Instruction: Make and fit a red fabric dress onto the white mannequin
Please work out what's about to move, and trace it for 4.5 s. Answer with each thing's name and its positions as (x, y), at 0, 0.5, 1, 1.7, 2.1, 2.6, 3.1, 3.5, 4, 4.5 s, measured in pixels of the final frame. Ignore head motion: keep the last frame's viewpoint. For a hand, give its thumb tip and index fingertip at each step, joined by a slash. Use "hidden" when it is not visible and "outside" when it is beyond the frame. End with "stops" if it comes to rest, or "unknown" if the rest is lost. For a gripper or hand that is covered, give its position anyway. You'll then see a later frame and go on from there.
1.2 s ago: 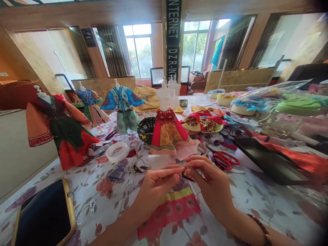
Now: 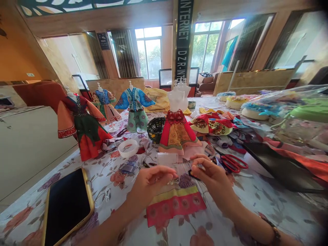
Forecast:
pink patterned fabric strip with green edge: (175, 204) (173, 205) (171, 207) (167, 208) stops
left hand: (173, 175)/(178, 176) outside/(172, 215) outside/(173, 218) outside/(174, 218) outside/(175, 217) outside/(174, 219) outside/(173, 221) outside/(173, 220) stops
right hand: (192, 166)/(192, 171) (176, 194)/(176, 198) (174, 199)/(174, 207) (173, 200)/(173, 212) (172, 200)/(170, 213) (172, 207)/(174, 212) (170, 200)/(171, 209) (170, 199)/(169, 208) (170, 202)/(169, 207) (170, 200)/(170, 212)

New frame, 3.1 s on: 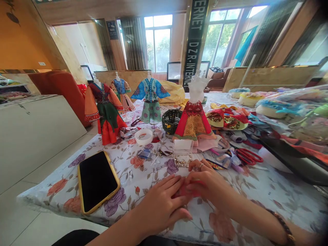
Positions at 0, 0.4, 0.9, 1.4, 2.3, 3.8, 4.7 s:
right hand: (188, 182)/(188, 189) (187, 181)/(187, 188) (187, 184)/(187, 188) (187, 182)/(188, 192) (189, 185)/(190, 191) (188, 182)/(189, 190) (188, 183)/(185, 180)

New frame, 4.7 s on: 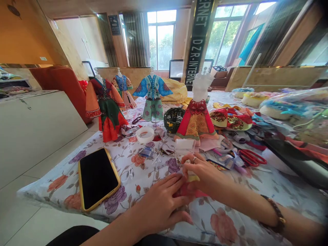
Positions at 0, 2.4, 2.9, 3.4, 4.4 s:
pink patterned fabric strip with green edge: (189, 188) (197, 186) (197, 185) stops
left hand: (196, 226)/(195, 200) (187, 212)/(200, 193) (187, 211)/(199, 194) (188, 212)/(202, 194) (191, 230)/(204, 192)

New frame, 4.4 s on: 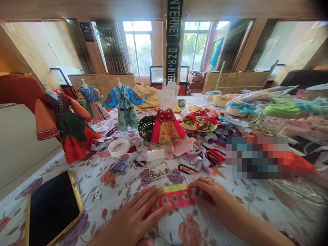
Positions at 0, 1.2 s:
left hand: outside/(171, 205) (139, 202)/(138, 205)
right hand: (193, 194)/(189, 194) (191, 186)/(191, 190)

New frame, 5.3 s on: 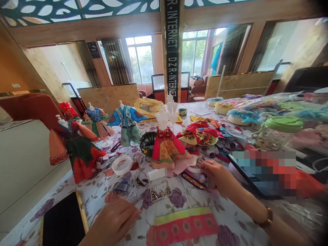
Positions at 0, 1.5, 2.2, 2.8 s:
white double-sided tape roll: (201, 163) (189, 175) (168, 206) outside
left hand: (137, 211)/(139, 215) (199, 194)/(201, 197) (180, 227)/(183, 235) outside/(149, 235)
right hand: (203, 167)/(199, 170) (203, 175)/(202, 177) (183, 193)/(184, 202) (160, 203)/(160, 213)

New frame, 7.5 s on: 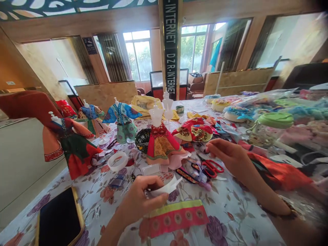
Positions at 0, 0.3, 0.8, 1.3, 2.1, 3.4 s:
white double-sided tape roll: (162, 187) (166, 170) (172, 149) (168, 142) (173, 154) (168, 151)
red-handled scissors: (210, 167) (207, 169) (209, 167) (207, 149) (203, 167) (205, 166)
left hand: (166, 194)/(160, 199) (171, 173)/(173, 169) (166, 146)/(176, 147) (162, 140)/(167, 145) (172, 152)/(188, 154) (177, 160)/(181, 154)
right hand: (205, 147)/(205, 151) (205, 159)/(205, 160) (207, 164)/(209, 167) (204, 146)/(202, 144) (189, 171)/(192, 172) (188, 169)/(192, 170)

